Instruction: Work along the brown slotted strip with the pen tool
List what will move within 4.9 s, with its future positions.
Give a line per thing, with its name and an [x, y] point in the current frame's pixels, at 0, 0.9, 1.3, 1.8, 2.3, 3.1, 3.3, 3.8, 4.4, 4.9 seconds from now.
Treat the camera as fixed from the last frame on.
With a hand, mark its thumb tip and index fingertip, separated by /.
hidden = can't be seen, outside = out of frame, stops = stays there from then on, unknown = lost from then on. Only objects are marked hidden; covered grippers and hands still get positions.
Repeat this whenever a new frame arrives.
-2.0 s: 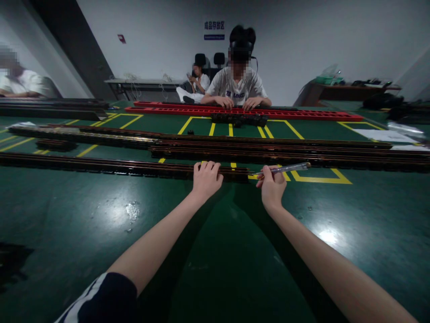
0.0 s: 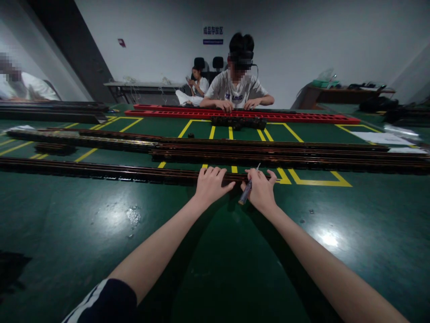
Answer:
long brown slotted strip: [122, 172] [138, 173] [155, 174] [164, 174] [169, 175] [192, 176] [198, 176] [199, 176] [214, 176] [230, 178]
left hand: [233, 181]/[226, 171] [222, 176]/[223, 170] [220, 176]/[221, 170] [219, 176]/[221, 170] stops
right hand: [246, 182]/[248, 180] [244, 181]/[247, 178] [253, 183]/[251, 179] [254, 184]/[250, 180] [247, 182]/[250, 179] [253, 188]/[250, 179] [253, 187]/[252, 179] [245, 183]/[246, 180] [243, 181]/[247, 179] [249, 185]/[248, 180]

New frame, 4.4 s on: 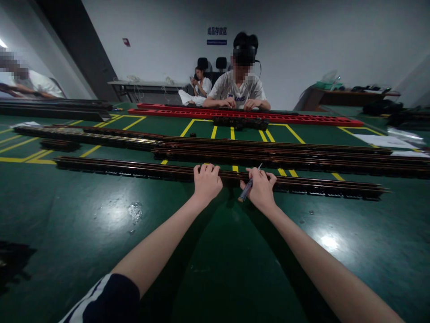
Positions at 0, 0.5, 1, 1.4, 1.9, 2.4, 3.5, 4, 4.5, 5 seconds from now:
long brown slotted strip: [215, 176] [231, 178] [237, 178] [246, 179] [246, 179] [256, 180] [271, 182] stops
right hand: [243, 181]/[248, 179] [250, 185]/[249, 180] [251, 183]/[252, 179] [247, 182]/[249, 181] [246, 180]/[248, 179] [257, 182]/[251, 180] [256, 186]/[253, 179] [243, 183]/[246, 180] stops

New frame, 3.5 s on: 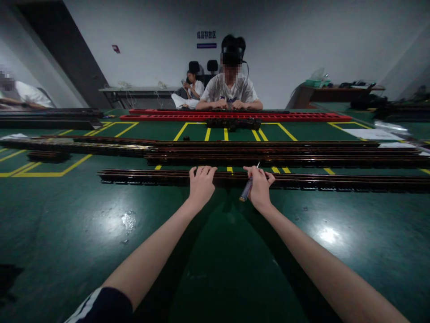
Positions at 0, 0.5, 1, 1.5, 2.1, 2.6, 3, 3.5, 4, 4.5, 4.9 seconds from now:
right hand: [251, 186]/[248, 179] [238, 183]/[241, 181] stops

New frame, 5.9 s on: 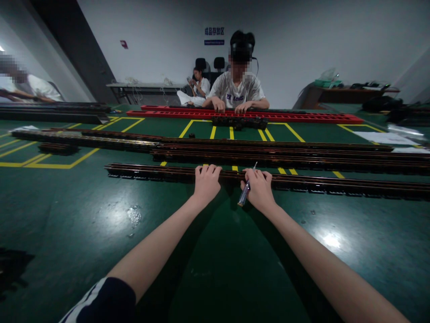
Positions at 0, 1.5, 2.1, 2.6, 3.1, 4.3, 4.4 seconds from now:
long brown slotted strip: [271, 181] [285, 181] [291, 183] [301, 183] [303, 182] [299, 182] [298, 182]
purple pen tool: [246, 189] [246, 187] [246, 186] [248, 188] [246, 189] [254, 185] [255, 185]
left hand: [213, 177]/[221, 170] [219, 176]/[224, 169] [216, 175]/[221, 170] [216, 174]/[221, 171] [213, 175]/[223, 170] [157, 165]/[166, 167] [160, 165]/[169, 171]
right hand: [244, 181]/[245, 180] [249, 182]/[247, 179] [245, 181]/[246, 178] [253, 185]/[248, 180] [250, 184]/[244, 180] [258, 185]/[255, 180] [258, 185]/[255, 180]

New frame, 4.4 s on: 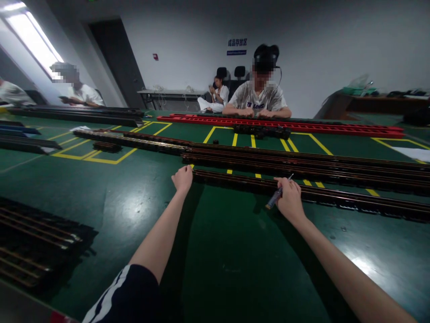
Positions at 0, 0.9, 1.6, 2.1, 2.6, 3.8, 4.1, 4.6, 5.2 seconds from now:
long brown slotted strip: [327, 196] [287, 190] [274, 189] [274, 188] [276, 188] stops
purple pen tool: [277, 195] [267, 175] [219, 157] [217, 162] [217, 161] [217, 160] [218, 160] [220, 160] [226, 160]
left hand: [188, 167]/[194, 173] [193, 166]/[198, 176] [188, 163]/[194, 171] [192, 164]/[197, 173] [192, 164]/[197, 174] [193, 164]/[196, 174] [193, 165]/[196, 174] [195, 163]/[198, 175] [199, 167]/[201, 175]
right hand: [280, 195]/[278, 189] [252, 166]/[250, 166] [203, 159]/[207, 168] [201, 165]/[204, 171] [203, 165]/[205, 171] [204, 167]/[206, 168] [203, 166]/[206, 168] [206, 166]/[208, 168] [211, 167]/[214, 170]

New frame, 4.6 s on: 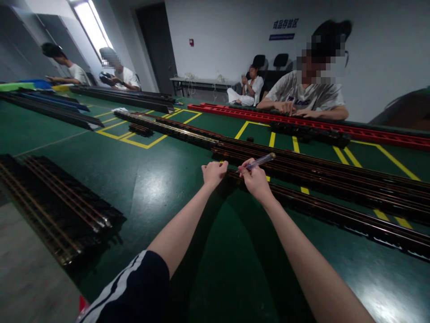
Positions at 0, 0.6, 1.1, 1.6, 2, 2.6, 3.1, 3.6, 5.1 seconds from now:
purple pen tool: [258, 162] [266, 164] [269, 166] [268, 167] [274, 166] [271, 167] [272, 167] [270, 166] [277, 168]
left hand: [225, 161]/[225, 174] [229, 165]/[229, 174] [227, 165]/[227, 174] [225, 165]/[226, 175] [225, 165]/[225, 176] [225, 165]/[225, 176] [225, 165]/[225, 175] [224, 165]/[224, 174] [235, 166]/[235, 170]
right hand: [239, 166]/[241, 170] [246, 169]/[248, 173] [249, 170]/[251, 175] [248, 170]/[250, 175] [253, 169]/[255, 174] [252, 171]/[254, 175] [252, 171]/[254, 175] [250, 171]/[251, 175] [256, 169]/[257, 175]

